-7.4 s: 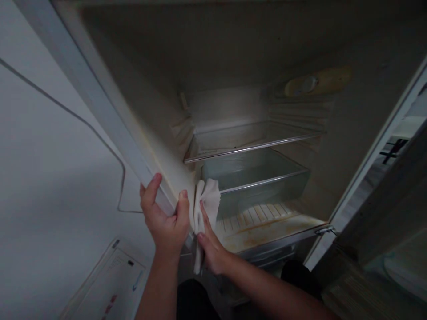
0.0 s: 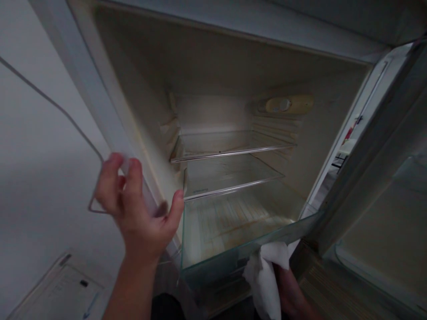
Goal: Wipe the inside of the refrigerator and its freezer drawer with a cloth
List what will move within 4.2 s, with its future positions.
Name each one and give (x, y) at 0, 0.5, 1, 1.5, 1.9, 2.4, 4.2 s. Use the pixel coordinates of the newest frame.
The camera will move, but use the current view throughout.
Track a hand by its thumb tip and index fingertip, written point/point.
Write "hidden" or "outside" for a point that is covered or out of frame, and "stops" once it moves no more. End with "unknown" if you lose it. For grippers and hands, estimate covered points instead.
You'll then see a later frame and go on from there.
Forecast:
white cloth: (266, 276) (243, 292) (226, 209) (214, 239) (224, 215) (252, 211) hidden
right hand: (270, 256)/(263, 259) (239, 285)/(237, 284) (234, 213)/(221, 205) (205, 250)/(193, 225) (217, 220)/(211, 207) (239, 218)/(241, 194) unknown

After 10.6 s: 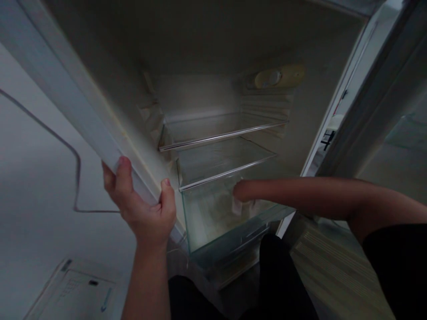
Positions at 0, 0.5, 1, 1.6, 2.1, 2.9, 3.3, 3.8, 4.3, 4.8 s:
white cloth: hidden (264, 178) (276, 195) (205, 264) (214, 231) (222, 204) (193, 201) (255, 172) (236, 195) (203, 213)
translucent green crisper drawer: (232, 213) (232, 213) (232, 213) (232, 213) (231, 191) (230, 174) stops

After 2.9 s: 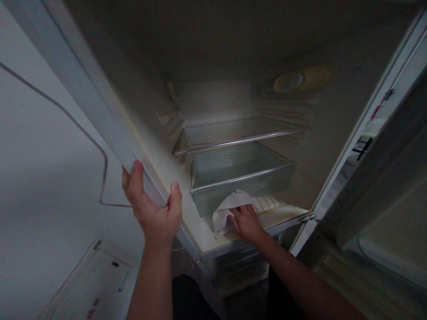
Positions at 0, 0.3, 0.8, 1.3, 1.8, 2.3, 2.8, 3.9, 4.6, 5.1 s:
white cloth: (231, 210) (204, 203) (270, 180) (247, 201) (212, 216) (284, 190) (214, 224) (245, 211) (215, 240) (215, 240)
right hand: (229, 216)/(229, 211) (203, 227)/(199, 216) (261, 188)/(274, 170) (233, 213)/(234, 211) (216, 216)/(213, 213) (282, 189)/(282, 196) (205, 247)/(202, 230) (236, 232)/(234, 216) (208, 269)/(204, 242) (212, 270)/(206, 245)

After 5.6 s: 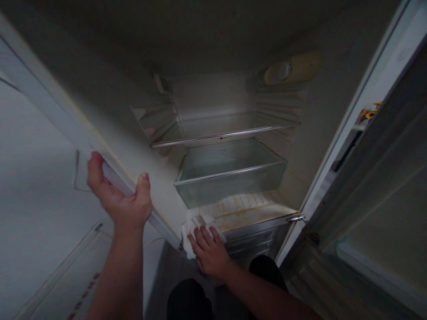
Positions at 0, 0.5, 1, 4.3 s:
white cloth: (199, 234) (203, 239) (264, 294) hidden
left hand: (151, 184)/(94, 158) (155, 197)/(116, 176) outside/(266, 312) outside/(391, 276)
right hand: (193, 259)/(188, 236) (200, 266)/(195, 248) (269, 311)/(254, 295) outside

